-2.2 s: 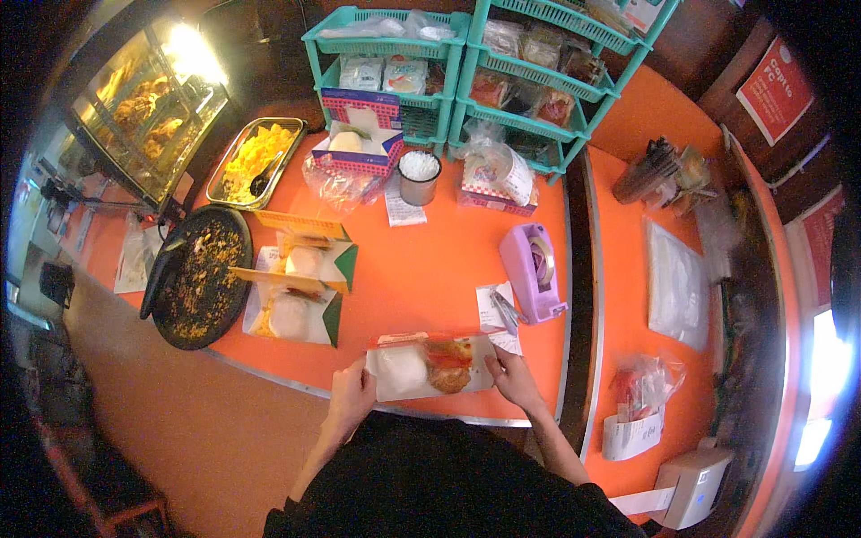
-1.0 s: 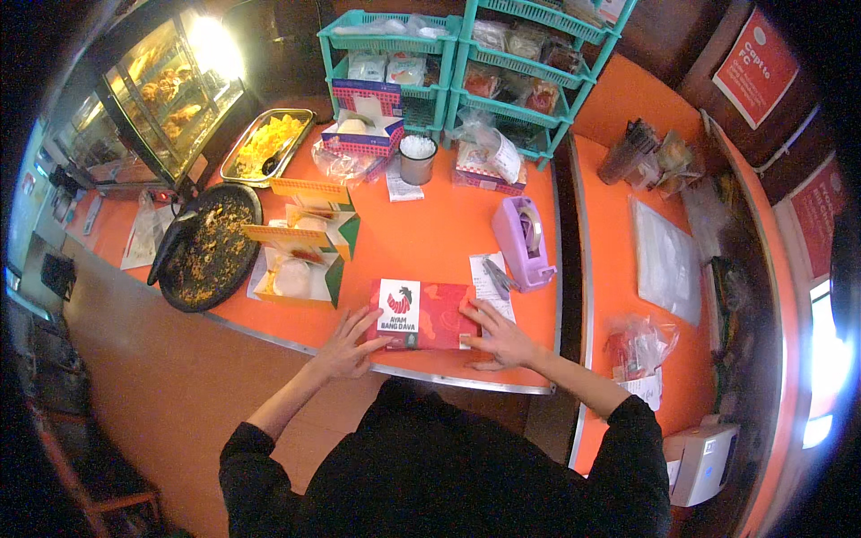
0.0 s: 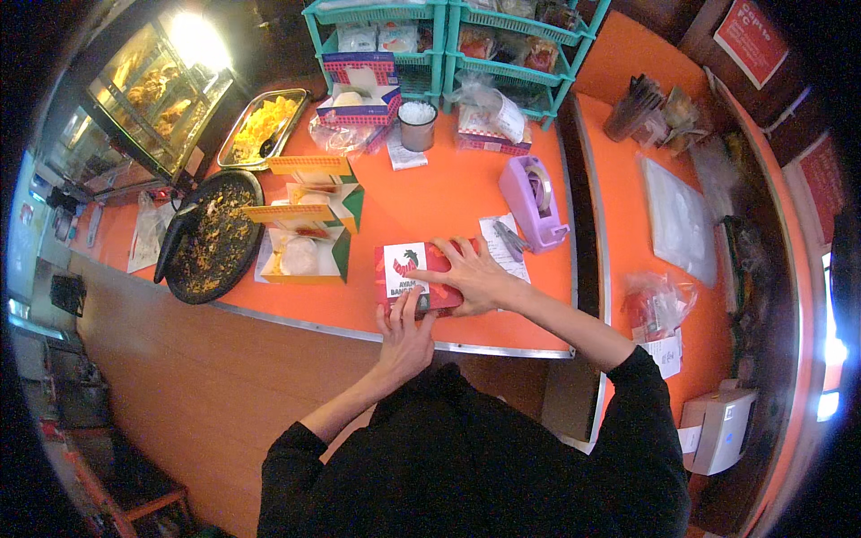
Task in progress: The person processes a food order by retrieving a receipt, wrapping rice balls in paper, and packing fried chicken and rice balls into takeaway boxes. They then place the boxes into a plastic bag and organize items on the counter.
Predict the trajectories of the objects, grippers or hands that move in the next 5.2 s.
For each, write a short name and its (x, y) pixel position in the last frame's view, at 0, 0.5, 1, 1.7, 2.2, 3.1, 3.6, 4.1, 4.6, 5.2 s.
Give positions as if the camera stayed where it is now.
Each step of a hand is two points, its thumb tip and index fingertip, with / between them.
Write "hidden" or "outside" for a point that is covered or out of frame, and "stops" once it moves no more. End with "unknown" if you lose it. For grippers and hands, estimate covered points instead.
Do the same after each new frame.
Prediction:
red takeaway box with chicken and rice: (422, 277) (422, 278) (404, 284) (397, 275) (403, 257) (391, 289) (425, 273) stops
large clear plastic bag: (678, 221) (678, 221) (678, 221) (678, 221) (678, 221) (667, 232) (741, 187) (691, 187) (637, 284) (604, 491)
left hand: (428, 335)/(431, 313) (398, 289)/(391, 274) (388, 295)/(349, 268) (363, 284)/(354, 272) (347, 277)/(377, 271) (364, 287)/(335, 247) (532, 222)/(539, 198) (617, 250)/(621, 225) (577, 281)/(585, 272) (618, 499)/(627, 485)
right hand: (446, 317)/(410, 274) (463, 260)/(482, 220) (548, 201)/(562, 186) (522, 279)/(516, 283) (402, 290)/(465, 236) (673, 249)/(676, 247) (753, 140)/(748, 150) (771, 93)/(747, 115) (740, 286)/(733, 307) (623, 524)/(623, 516)

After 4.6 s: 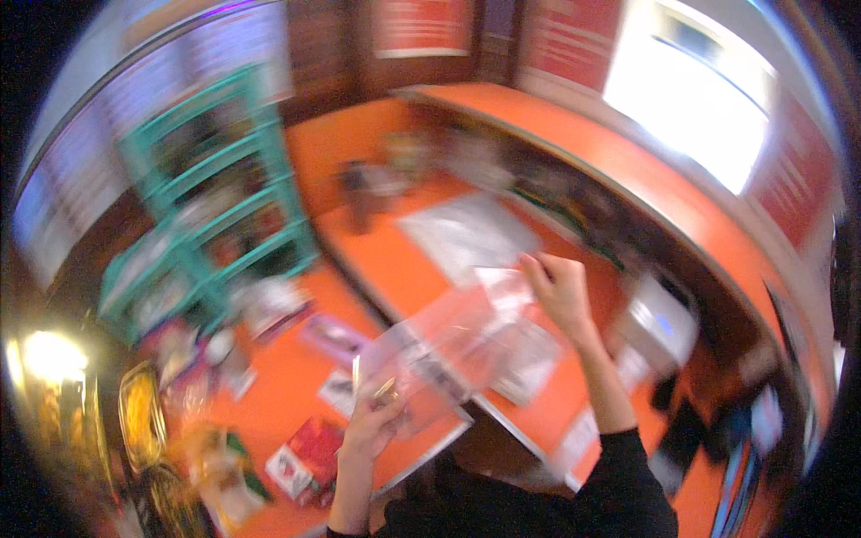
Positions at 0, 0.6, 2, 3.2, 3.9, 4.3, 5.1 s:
large clear plastic bag: (444, 347) (631, 476) (696, 491) outside (258, 429) (277, 405) (266, 400)
small translucent plastic packet: (153, 249) (153, 249) (153, 249) (153, 249) (153, 249) (153, 249) (150, 229)
left hand: (392, 396)/(398, 379) (614, 465)/(614, 446) (650, 510)/(669, 485) outside (256, 460)/(232, 440) (277, 434)/(269, 423) (122, 329)/(116, 315)
right hand: (524, 260)/(538, 275) (643, 470)/(636, 466) (745, 444)/(751, 429) (572, 506)/(570, 488) (317, 423)/(312, 395) (266, 386)/(262, 387) (142, 217)/(136, 220)

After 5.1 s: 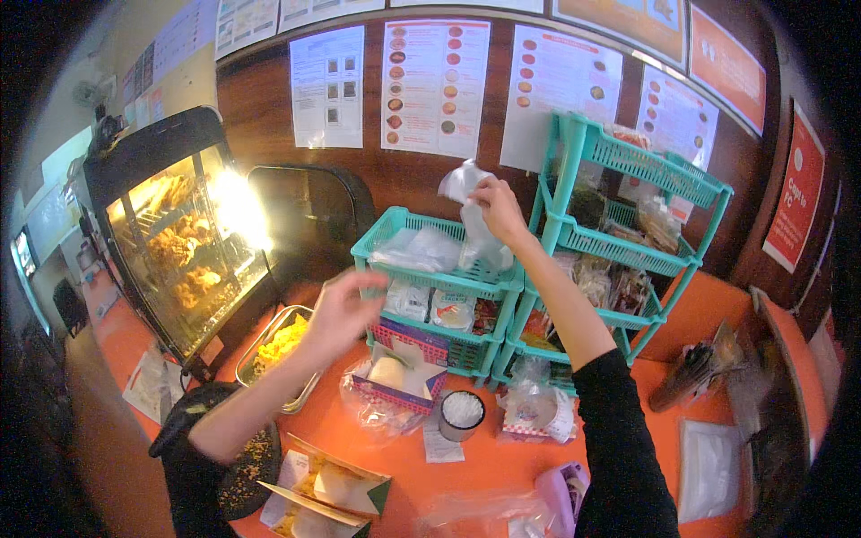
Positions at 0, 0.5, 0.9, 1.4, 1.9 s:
small translucent plastic packet: (478, 222) (470, 251) (470, 239) (463, 230) (491, 176)
left hand: (383, 312)/(385, 288) (450, 243)/(443, 235) (439, 242)/(431, 235) (443, 234)/(431, 229) (503, 217)/(460, 150)
right hand: (481, 205)/(471, 200) (468, 238)/(461, 229) (465, 195)/(470, 198) (466, 198)/(468, 179) (554, 183)/(531, 186)

